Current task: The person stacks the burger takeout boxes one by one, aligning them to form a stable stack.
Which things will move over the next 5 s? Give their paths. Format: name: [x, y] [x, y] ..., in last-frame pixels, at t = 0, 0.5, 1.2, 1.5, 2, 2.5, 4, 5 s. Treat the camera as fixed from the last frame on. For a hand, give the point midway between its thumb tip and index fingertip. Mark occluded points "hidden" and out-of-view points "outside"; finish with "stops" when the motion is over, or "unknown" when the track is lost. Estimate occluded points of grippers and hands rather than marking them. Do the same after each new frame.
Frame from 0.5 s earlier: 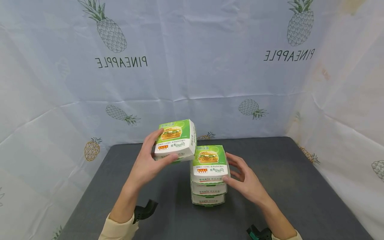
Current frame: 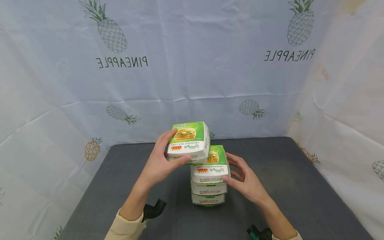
green and white burger box: [188, 142] [197, 144] [204, 145] [206, 145] [209, 145] stops
left hand: [181, 144] [191, 146] [199, 147] [201, 146] [197, 146] [195, 147] [195, 149] [191, 150]
right hand: [226, 167] [227, 166] [228, 154] [224, 150] [227, 148] [230, 149] [229, 152] [236, 151]

